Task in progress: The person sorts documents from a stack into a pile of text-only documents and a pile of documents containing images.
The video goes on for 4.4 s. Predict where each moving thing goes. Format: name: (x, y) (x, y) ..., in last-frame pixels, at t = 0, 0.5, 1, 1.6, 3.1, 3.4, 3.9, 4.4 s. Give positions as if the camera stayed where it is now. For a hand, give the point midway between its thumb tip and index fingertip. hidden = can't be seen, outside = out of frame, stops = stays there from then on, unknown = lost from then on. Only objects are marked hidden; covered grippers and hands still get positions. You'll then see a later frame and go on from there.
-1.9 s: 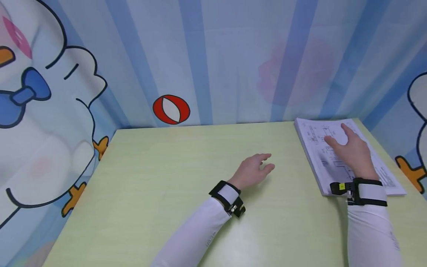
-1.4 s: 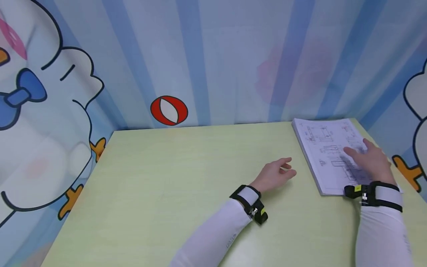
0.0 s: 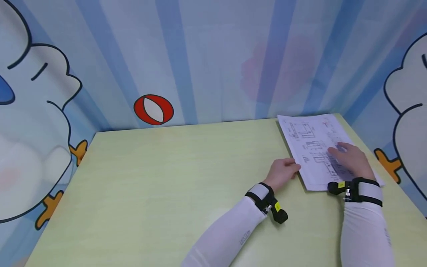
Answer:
technical drawing sheet: (323, 150) (323, 149) (323, 148) (320, 148) (291, 144) (279, 137) (250, 131) (219, 138)
left hand: (293, 161) (292, 159) (293, 160) (290, 161) (268, 153) (254, 149) (224, 146) (196, 150)
right hand: (326, 144) (326, 144) (329, 142) (326, 142) (305, 137) (303, 129) (272, 132) (244, 139)

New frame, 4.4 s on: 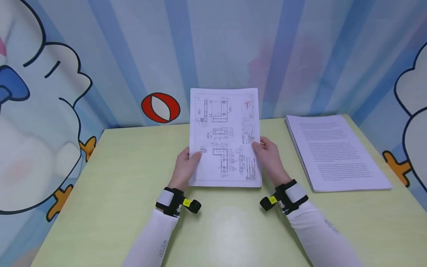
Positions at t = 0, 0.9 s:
technical drawing sheet: (225, 137) (177, 146)
left hand: (201, 148) (154, 154)
right hand: (250, 139) (203, 149)

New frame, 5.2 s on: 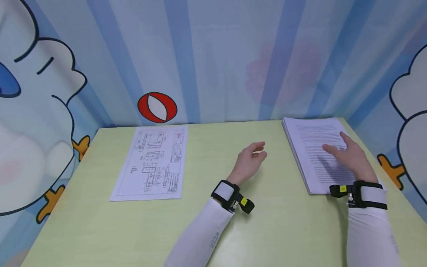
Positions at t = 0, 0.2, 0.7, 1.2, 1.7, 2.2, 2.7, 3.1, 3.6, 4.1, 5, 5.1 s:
text-only sheet: (328, 153) (328, 153) (328, 153) (316, 152) (305, 149) (284, 143) (262, 131) (245, 134) (236, 149) (235, 155) stops
left hand: (261, 147) (262, 150) (279, 161) (293, 164) (284, 158) (261, 155) (238, 148) (220, 152) (210, 162) (206, 163) (205, 158) (207, 155)
right hand: (323, 137) (332, 142) (334, 148) (323, 149) (309, 147) (292, 142) (281, 135) (263, 141) (256, 151) (259, 151) (266, 150) (269, 148)

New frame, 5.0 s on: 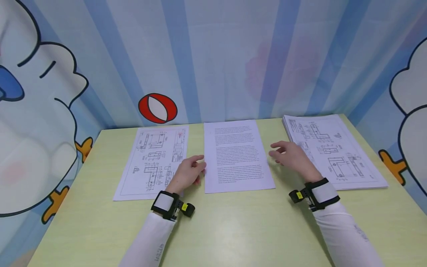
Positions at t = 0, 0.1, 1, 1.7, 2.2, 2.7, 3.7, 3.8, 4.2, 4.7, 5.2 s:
technical drawing sheet: (330, 150) (330, 150) (330, 150) (330, 150) (330, 150) (322, 146) (321, 148) (319, 148) (315, 147) (313, 144) (293, 138)
left hand: (206, 157) (208, 154) (241, 143) (276, 157) (298, 166) (299, 165) (295, 162) (295, 162) (292, 162) (286, 160) (266, 154)
right hand: (267, 148) (270, 146) (314, 131) (324, 140) (333, 143) (330, 145) (319, 150) (317, 150) (313, 150) (314, 149) (304, 141)

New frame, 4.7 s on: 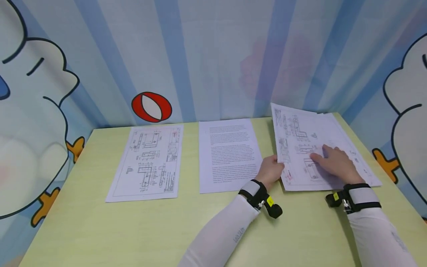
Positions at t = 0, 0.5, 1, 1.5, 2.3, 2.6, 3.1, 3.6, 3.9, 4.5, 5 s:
technical drawing sheet: (306, 148) (288, 140) (262, 131) (229, 127) (173, 138) (158, 148) (151, 158) stops
left hand: (281, 159) (262, 153) (233, 146) (203, 141) (148, 147) (133, 153) (125, 162) (124, 160) (124, 159) (142, 142) (174, 133)
right hand: (309, 148) (299, 140) (281, 135) (246, 137) (197, 149) (183, 157) (179, 162) (179, 166) (178, 168) (186, 151) (223, 135)

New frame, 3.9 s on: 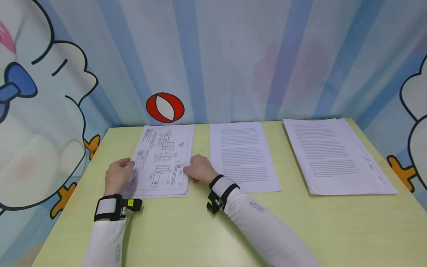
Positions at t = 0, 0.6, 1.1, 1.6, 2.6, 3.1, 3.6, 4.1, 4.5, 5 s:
text-only sheet: (326, 154) (326, 154) (326, 154) (326, 154) (326, 154) (326, 154) (320, 153) (312, 150) (301, 144) (290, 131)
left hand: (136, 157) (154, 142) (186, 134) (221, 136) (268, 158) (288, 166) (297, 170) (297, 166) (280, 160) (264, 149)
right hand: (188, 168) (196, 152) (234, 137) (272, 133) (315, 139) (329, 146) (329, 147) (318, 148) (306, 144) (306, 135)

